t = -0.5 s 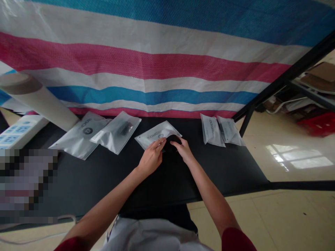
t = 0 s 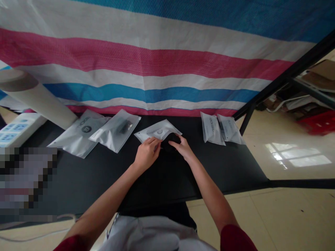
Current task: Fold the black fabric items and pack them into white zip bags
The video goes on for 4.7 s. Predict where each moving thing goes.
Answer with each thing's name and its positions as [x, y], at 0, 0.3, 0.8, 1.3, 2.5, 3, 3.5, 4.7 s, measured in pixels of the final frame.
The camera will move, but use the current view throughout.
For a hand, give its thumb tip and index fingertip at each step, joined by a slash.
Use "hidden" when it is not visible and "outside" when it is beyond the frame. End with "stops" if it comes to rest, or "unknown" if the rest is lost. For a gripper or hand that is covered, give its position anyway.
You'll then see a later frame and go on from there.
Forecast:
white zip bag: [158, 131] [161, 133] [158, 131] [156, 130] [156, 131] [156, 131] [163, 145] [223, 125]
black fabric item: [171, 143] [175, 144] [167, 139] [163, 139] hidden hidden hidden hidden
left hand: [160, 145]/[163, 142] [166, 150]/[171, 148] [159, 140]/[161, 139] [156, 137]/[157, 136] [167, 154]/[171, 143] [168, 150]/[169, 146] [178, 166]/[182, 167] [166, 147]/[167, 141]
right hand: [168, 142]/[171, 137] [171, 137]/[172, 135] [168, 140]/[167, 136] [166, 144]/[167, 134] [177, 137]/[177, 138] [169, 145]/[172, 144] [176, 139]/[182, 138] [229, 128]/[231, 126]

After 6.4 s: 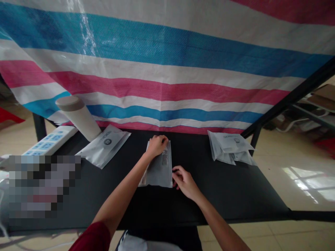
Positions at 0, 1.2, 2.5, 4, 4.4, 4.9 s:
white zip bag: [159, 166] [165, 165] [167, 166] [172, 182] stops
black fabric item: hidden [166, 154] [189, 150] [172, 153] [172, 150] [175, 158]
left hand: [167, 141]/[167, 140] [166, 155]/[166, 146] [171, 163]/[171, 152] [151, 150]/[153, 149] [165, 158]/[160, 148] [168, 155]/[164, 161]
right hand: [172, 174]/[171, 175] [166, 159]/[168, 155] [191, 147]/[192, 146] [191, 147]/[189, 148] [185, 152]/[189, 157] [196, 142]/[193, 148]

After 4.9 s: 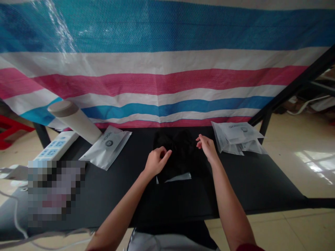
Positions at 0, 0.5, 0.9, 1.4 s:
left hand: [171, 151]/[167, 158] [124, 141]/[127, 140] [158, 149]/[159, 150] [167, 160]/[158, 141]
right hand: [199, 135]/[196, 141] [202, 142]/[200, 138] [201, 142]/[199, 138] [200, 142]/[202, 135]

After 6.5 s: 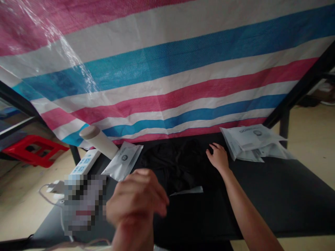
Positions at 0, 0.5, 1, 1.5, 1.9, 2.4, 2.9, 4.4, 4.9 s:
black fabric item: [177, 166] [179, 167] [178, 166] [187, 170] [181, 171] [185, 183] [182, 168] [184, 169] [179, 176]
left hand: [149, 188]/[161, 196] [149, 162]/[141, 162] [142, 162]/[140, 163] [178, 170]/[173, 154] [168, 201]/[171, 188] [165, 198]/[165, 174] [164, 172]/[163, 176] [161, 173]/[166, 174] [184, 198]/[187, 189]
right hand: [209, 150]/[209, 145] [208, 150]/[209, 145] [208, 151]/[209, 146] [209, 150]/[209, 145] [199, 185]/[195, 175] [212, 198]/[202, 183] [205, 168]/[203, 167] [211, 159]/[206, 161] [195, 192]/[185, 174]

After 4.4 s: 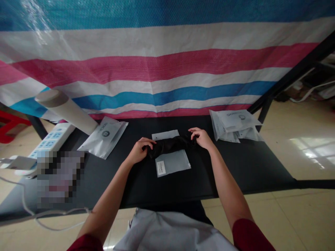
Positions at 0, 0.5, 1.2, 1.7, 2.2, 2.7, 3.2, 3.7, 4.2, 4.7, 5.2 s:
white zip bag: [171, 158] [171, 158] [171, 158] [171, 158] [171, 158] [174, 166] [157, 145] [150, 136] [149, 133] stops
black fabric item: [171, 146] [166, 145] [174, 151] [175, 146] [173, 141] [176, 139] [181, 135] [181, 135] [180, 135] [178, 134] [166, 141]
left hand: [146, 150]/[152, 151] [167, 172]/[171, 164] [173, 165]/[174, 159] [175, 149]/[171, 138] [171, 147]/[168, 137] [171, 144]/[169, 143] [160, 152]/[166, 149] [169, 150]/[165, 146] [157, 145]/[159, 144] [161, 142]/[159, 138] [168, 147]/[165, 141]
right hand: [196, 139]/[191, 140] [179, 166]/[171, 151] [178, 164]/[177, 159] [176, 161]/[175, 150] [175, 144]/[177, 138] [177, 141]/[178, 137] [183, 139]/[185, 127] [178, 137]/[182, 132] [180, 136]/[181, 133] [178, 136]/[183, 127] [167, 147]/[168, 139]

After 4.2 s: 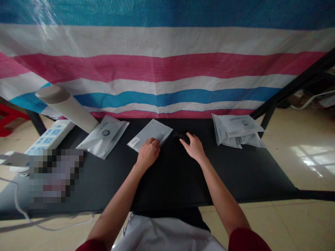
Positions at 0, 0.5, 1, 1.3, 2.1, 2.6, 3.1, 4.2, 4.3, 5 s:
white zip bag: [150, 135] [152, 134] [151, 133] [151, 133] [151, 133] [151, 133] [151, 133] [164, 132] [165, 132] [167, 135]
black fabric item: [181, 137] [180, 137] [168, 143] [166, 141] [169, 145] [173, 147] [170, 141] [174, 148] stops
left hand: [158, 147]/[160, 146] [162, 145]/[160, 140] [169, 150]/[167, 143] [168, 147]/[161, 145] [170, 150]/[164, 147] [175, 153]/[169, 153] [169, 144]/[166, 150] [161, 143]/[165, 143] [163, 143]/[166, 143] [167, 145]/[169, 143]
right hand: [181, 139]/[183, 136] [180, 139]/[185, 130] [168, 150]/[170, 142] [168, 147]/[167, 141] [173, 147]/[173, 146] [176, 140]/[176, 145] [169, 145]/[173, 138] [176, 146]/[176, 145] [176, 148]/[174, 146] [177, 139]/[177, 138]

